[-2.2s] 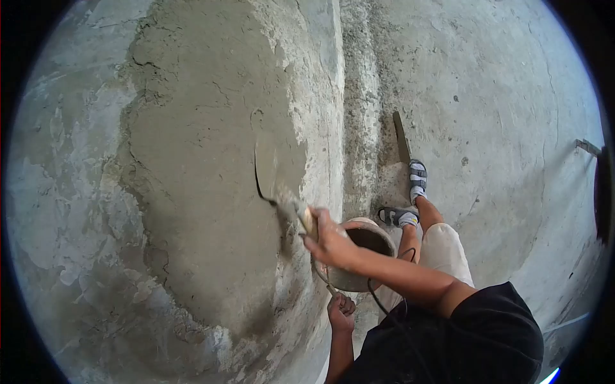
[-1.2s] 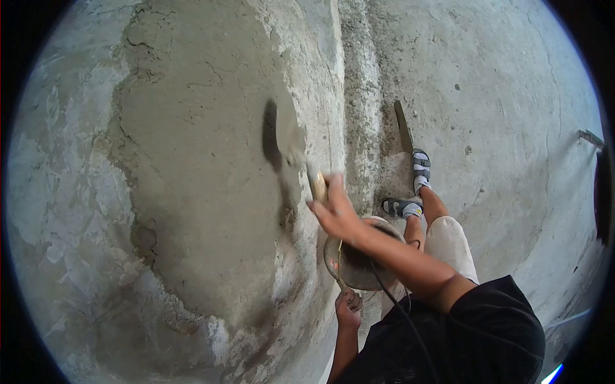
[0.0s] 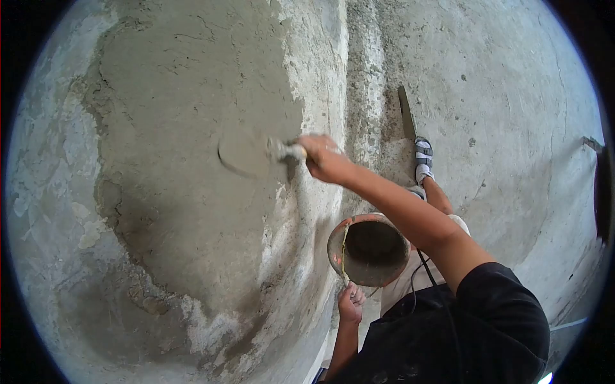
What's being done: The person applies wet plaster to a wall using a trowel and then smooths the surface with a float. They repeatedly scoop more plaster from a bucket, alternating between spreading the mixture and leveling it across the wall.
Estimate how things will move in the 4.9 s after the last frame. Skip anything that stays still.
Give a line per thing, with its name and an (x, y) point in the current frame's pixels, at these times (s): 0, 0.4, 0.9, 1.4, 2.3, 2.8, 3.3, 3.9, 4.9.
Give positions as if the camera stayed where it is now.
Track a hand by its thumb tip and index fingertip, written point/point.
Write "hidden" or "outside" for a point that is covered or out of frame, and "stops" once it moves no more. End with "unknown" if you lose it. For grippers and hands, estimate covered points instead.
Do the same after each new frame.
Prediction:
pointed metal trowel with wooden handle: (254, 154) (284, 152) (266, 141) (266, 78) (446, 236) (423, 257) (429, 300) (348, 113) (261, 106)
orange plaster bucket with wire handle: (369, 250) (369, 247) (367, 246) (371, 245) (407, 304) (475, 318) (433, 325) (374, 265) (360, 243)
left hand: (350, 283)/(351, 293) (352, 284)/(352, 291) (350, 280)/(353, 290) (354, 281)/(356, 290) (347, 325)/(367, 333) (393, 366)/(412, 369) (327, 366)/(369, 365) (333, 299)/(355, 306) (333, 284)/(347, 291)
right hand: (310, 158)/(294, 149) (332, 156)/(321, 149) (315, 150)/(304, 140) (321, 111)/(310, 102) (517, 227)/(502, 208) (449, 254)/(441, 236) (492, 266)/(476, 259) (420, 164)/(410, 149) (287, 156)/(297, 135)

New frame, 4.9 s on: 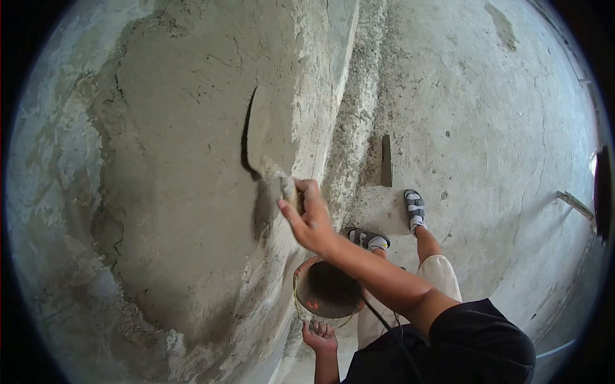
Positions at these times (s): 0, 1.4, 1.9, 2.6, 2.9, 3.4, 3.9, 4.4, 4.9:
pointed metal trowel with wooden handle: (266, 149) (246, 231) (286, 191) (302, 157) (245, 191) (237, 251) (394, 295) (395, 346) (403, 336)
orange plaster bucket with wire handle: (331, 285) (345, 291) (348, 291) (349, 289) (349, 293) (349, 292) (352, 339) (425, 382) outside
left hand: (301, 321)/(315, 329) (320, 320)/(331, 329) (321, 321)/(333, 329) (325, 321)/(337, 330) (326, 321)/(338, 330) (324, 321)/(338, 328) (321, 356)/(340, 362) outside outside
right hand: (284, 205)/(295, 185) (288, 262)/(292, 241) (311, 230)/(317, 210) (312, 206)/(323, 191) (283, 241)/(289, 222) (279, 277)/(277, 264) (444, 301)/(436, 281) (429, 337)/(422, 325) (435, 323)/(436, 309)

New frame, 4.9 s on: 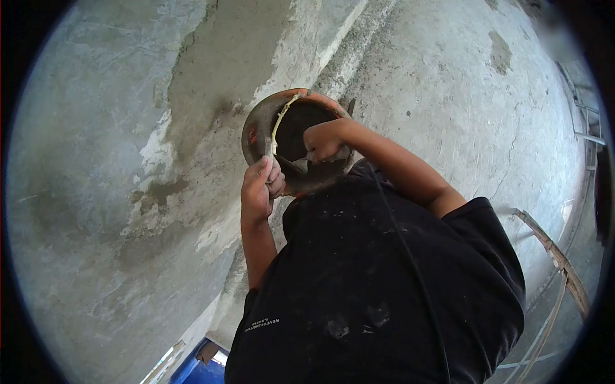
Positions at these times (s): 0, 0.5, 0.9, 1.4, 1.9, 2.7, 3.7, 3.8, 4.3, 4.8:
pointed metal trowel with wooden handle: (298, 164) (304, 125) (288, 93) (260, 69) (259, 69) (252, 67) (240, 108) (246, 113) (223, 116) (263, 111)
orange plaster bucket with wire handle: (297, 142) (267, 161) (278, 175) (293, 184) (289, 179) (296, 184) (290, 192) (290, 195) (290, 193) (289, 189)
left hand: (265, 158)/(270, 179) (216, 186)/(242, 188) (242, 196)/(259, 198) (264, 209)/(276, 212) (263, 207)/(275, 209) (269, 210)/(282, 213) (268, 218)/(279, 219) (269, 220)/(280, 221) (268, 219)/(279, 220) (267, 213)/(280, 217)
right hand: (321, 159)/(325, 154) (348, 138)/(332, 131) (308, 106)/(305, 108) (267, 91)/(271, 83) (263, 91)/(269, 83) (264, 87)/(268, 78) (250, 127)/(253, 116) (257, 131)/(260, 121) (240, 131)/(241, 120) (274, 130)/(278, 123)

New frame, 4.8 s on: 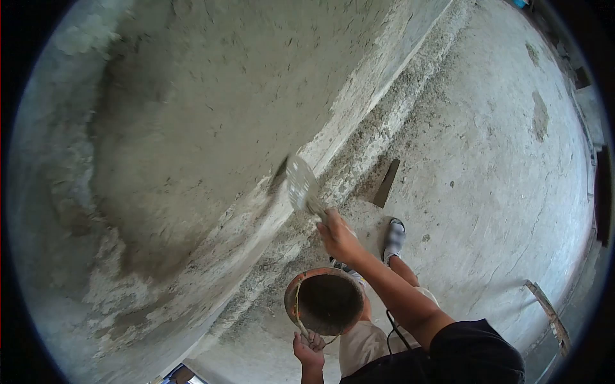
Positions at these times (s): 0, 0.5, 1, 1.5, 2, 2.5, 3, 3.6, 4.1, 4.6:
pointed metal trowel with wooden handle: (306, 190) (419, 274) (437, 341) (424, 309) (447, 353) (522, 324) (556, 302) (421, 239) (335, 126) (291, 147)
orange plaster bucket with wire handle: (325, 301) (332, 351) outside outside outside outside outside (343, 364) (342, 296) (321, 296)
left hand: (292, 332)/(309, 338) (289, 375)/(305, 375) outside outside outside outside outside outside (303, 333)/(322, 337) (284, 333)/(302, 336)
right hand: (320, 227)/(326, 214) (448, 299)/(449, 278) (464, 330)/(458, 324) (438, 316)/(446, 303) (482, 360)/(473, 356) (538, 347)/(522, 344) (554, 340)/(534, 341) (472, 274)/(447, 278) (365, 196)/(369, 173) (313, 213)/(331, 187)

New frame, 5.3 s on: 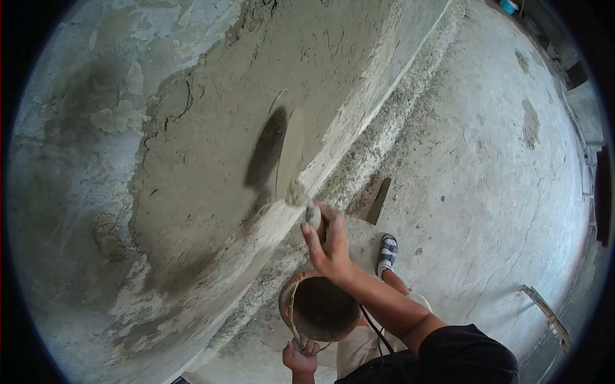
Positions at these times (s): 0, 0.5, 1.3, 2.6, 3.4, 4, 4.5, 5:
pointed metal trowel with wooden handle: (292, 168) (279, 235) (323, 203) (253, 262) (293, 178) (296, 177) (275, 202) (269, 218)
left hand: (286, 342)/(303, 343) (291, 344)/(309, 347) (288, 345)/(302, 348) (288, 342)/(303, 345) (291, 342)/(306, 343) (290, 341)/(305, 343) (295, 343)/(310, 346) (302, 345)/(317, 347)
right hand: (303, 230)/(317, 207) (323, 273)/(314, 261) (344, 250)/(332, 241) (296, 290)/(285, 275) (309, 220)/(304, 216) (304, 217)/(307, 207) (296, 240)/(298, 227) (303, 233)/(304, 223)

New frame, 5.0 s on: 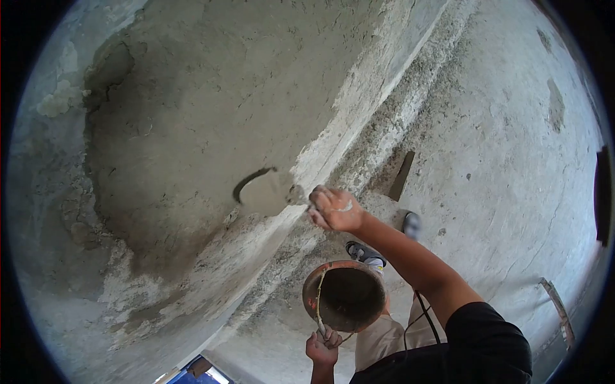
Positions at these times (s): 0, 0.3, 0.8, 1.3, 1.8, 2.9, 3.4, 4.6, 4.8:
pointed metal trowel with wooden handle: (274, 193) (286, 131) (306, 138) (291, 161) (372, 155) outside outside outside outside
orange plaster bucket with wire handle: (344, 296) (351, 294) (358, 290) (359, 294) (359, 293) outside outside outside outside
left hand: (311, 332)/(327, 335) (317, 332)/(332, 335) (324, 329)/(338, 333) (321, 335)/(338, 336) (320, 334)/(337, 335) outside outside outside outside
right hand: (312, 211)/(314, 199) (319, 165)/(325, 157) (332, 171)/(337, 165) (324, 186)/(327, 175) (384, 183)/(390, 180) unknown

